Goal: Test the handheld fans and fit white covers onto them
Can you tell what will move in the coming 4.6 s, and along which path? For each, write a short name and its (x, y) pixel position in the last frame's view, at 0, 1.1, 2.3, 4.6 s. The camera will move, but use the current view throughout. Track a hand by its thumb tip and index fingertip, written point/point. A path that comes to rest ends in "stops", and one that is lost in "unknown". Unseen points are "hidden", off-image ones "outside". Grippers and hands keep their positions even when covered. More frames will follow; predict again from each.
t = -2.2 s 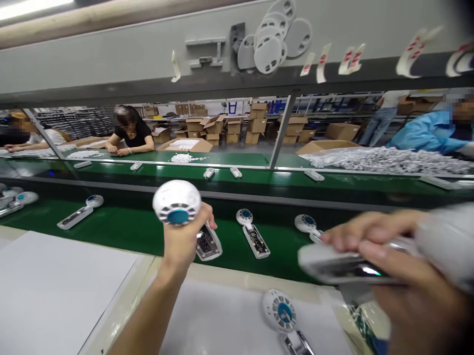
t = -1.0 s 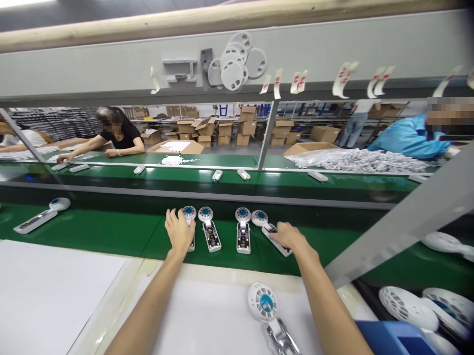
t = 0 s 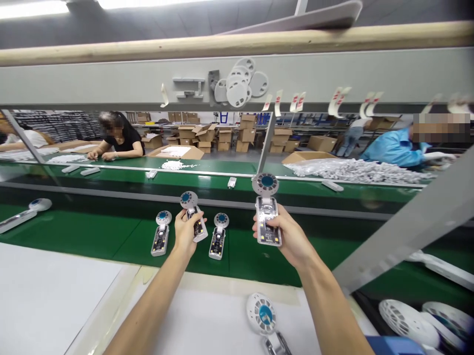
white handheld fan: (194, 216) (201, 210) (178, 229) (153, 234)
white handheld fan: (267, 210) (260, 213) (239, 227) hidden
left hand: (202, 212)/(193, 207) (222, 228)/(210, 199) (217, 231)/(205, 194) (186, 207)/(179, 215)
right hand: (267, 219)/(264, 206) (259, 223)/(261, 201) (247, 231)/(248, 203) unknown

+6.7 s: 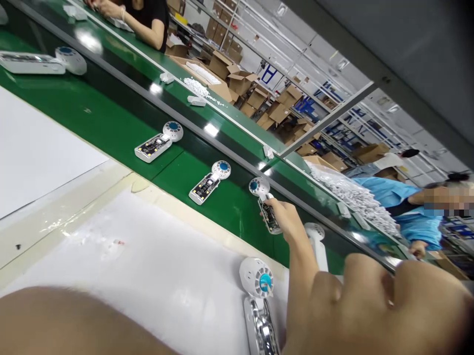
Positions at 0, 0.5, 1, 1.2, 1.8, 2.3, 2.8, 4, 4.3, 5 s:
white handheld fan: (318, 247) (318, 247) (318, 247) (318, 247) (282, 224) (290, 205) (452, 192) outside outside outside
right hand: (265, 198)/(263, 209) (271, 199)/(267, 202) (311, 173)/(286, 176) (326, 174)/(290, 169) (282, 212)/(289, 210) (287, 194)/(279, 197) (400, 205)/(394, 153) (425, 229)/(422, 143) (436, 220)/(433, 146) (453, 221)/(434, 155)

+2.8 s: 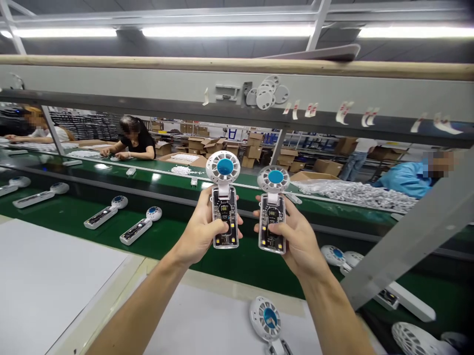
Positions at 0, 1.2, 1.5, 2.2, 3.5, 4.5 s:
white handheld fan: (224, 200) (228, 204) (226, 202) (231, 208) (162, 205) (200, 232)
white handheld fan: (273, 210) (267, 213) (269, 214) (276, 213) (390, 253) (269, 242)
white handheld fan: hidden hidden hidden hidden (279, 255) (247, 250)
left hand: (233, 224)/(228, 195) (237, 229)/(229, 195) (236, 228)/(228, 194) (239, 224)/(236, 201) (198, 196)/(191, 201) (200, 225)/(194, 218)
right hand: (265, 222)/(267, 193) (260, 232)/(264, 189) (262, 227)/(265, 191) (267, 224)/(269, 194) (320, 230)/(332, 215) (246, 249)/(248, 241)

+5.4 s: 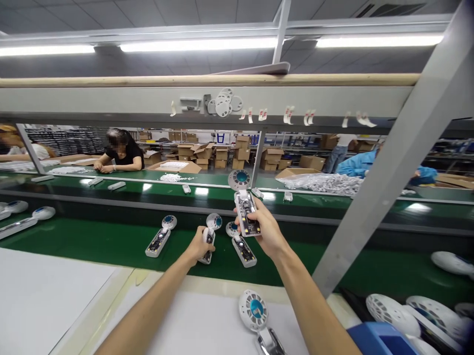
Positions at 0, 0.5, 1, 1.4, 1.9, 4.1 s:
white handheld fan: (210, 238) (194, 204) (173, 208) (177, 205) (176, 204) (170, 213)
white handheld fan: (244, 204) (249, 202) (246, 205) (244, 205) (246, 206) (290, 230)
left hand: (216, 236)/(213, 232) (211, 218)/(204, 196) (208, 220)/(208, 203) (216, 226)/(207, 191) (214, 225)/(206, 193) (194, 211)/(185, 210)
right hand: (247, 215)/(242, 197) (244, 215)/(249, 189) (240, 220)/(246, 192) (238, 222)/(243, 191) (240, 226)/(241, 190) (260, 226)/(267, 210)

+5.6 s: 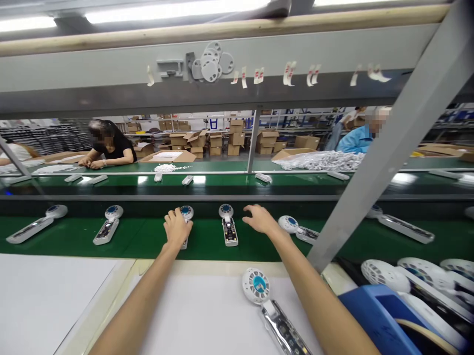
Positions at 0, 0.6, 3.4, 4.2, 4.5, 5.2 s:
white handheld fan: (184, 225) outside stops
white handheld fan: (299, 231) (285, 229) (95, 167) (125, 161) (158, 164) (171, 175)
white handheld fan: hidden hidden hidden (227, 185) (242, 183) (246, 179)
left hand: (190, 218)/(182, 210) (206, 211)/(204, 207) (158, 186)/(149, 158) (167, 184)/(149, 155) (190, 193)/(177, 160) (197, 199)/(183, 164)
right hand: (243, 219)/(245, 211) (262, 218)/(265, 213) (342, 181)/(396, 123) (219, 201)/(220, 176) (235, 197)/(237, 170) (240, 192)/(241, 167)

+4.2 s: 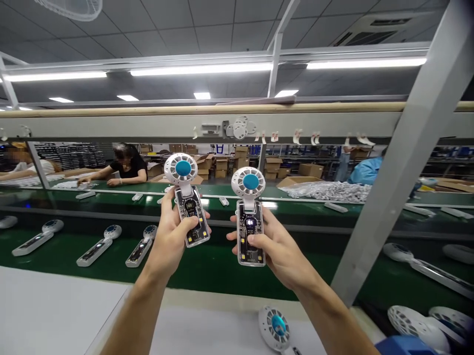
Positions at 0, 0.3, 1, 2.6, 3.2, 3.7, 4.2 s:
white handheld fan: (188, 200) (209, 207) (217, 211) (190, 226) (206, 233) (208, 251) (197, 248)
white handheld fan: (250, 217) (261, 216) (265, 213) (318, 227) (253, 229) (244, 255) (235, 255)
left hand: (201, 214)/(182, 186) (222, 224)/(207, 193) (226, 228)/(211, 195) (210, 216)/(202, 220) (219, 231)/(213, 229) (221, 242)/(215, 238) (203, 244)/(193, 239)
right hand: (245, 232)/(242, 208) (258, 228)/(255, 203) (261, 224)/(258, 200) (280, 221)/(281, 218) (242, 224)/(244, 215) (242, 250)/(246, 247) (278, 243)/(286, 235)

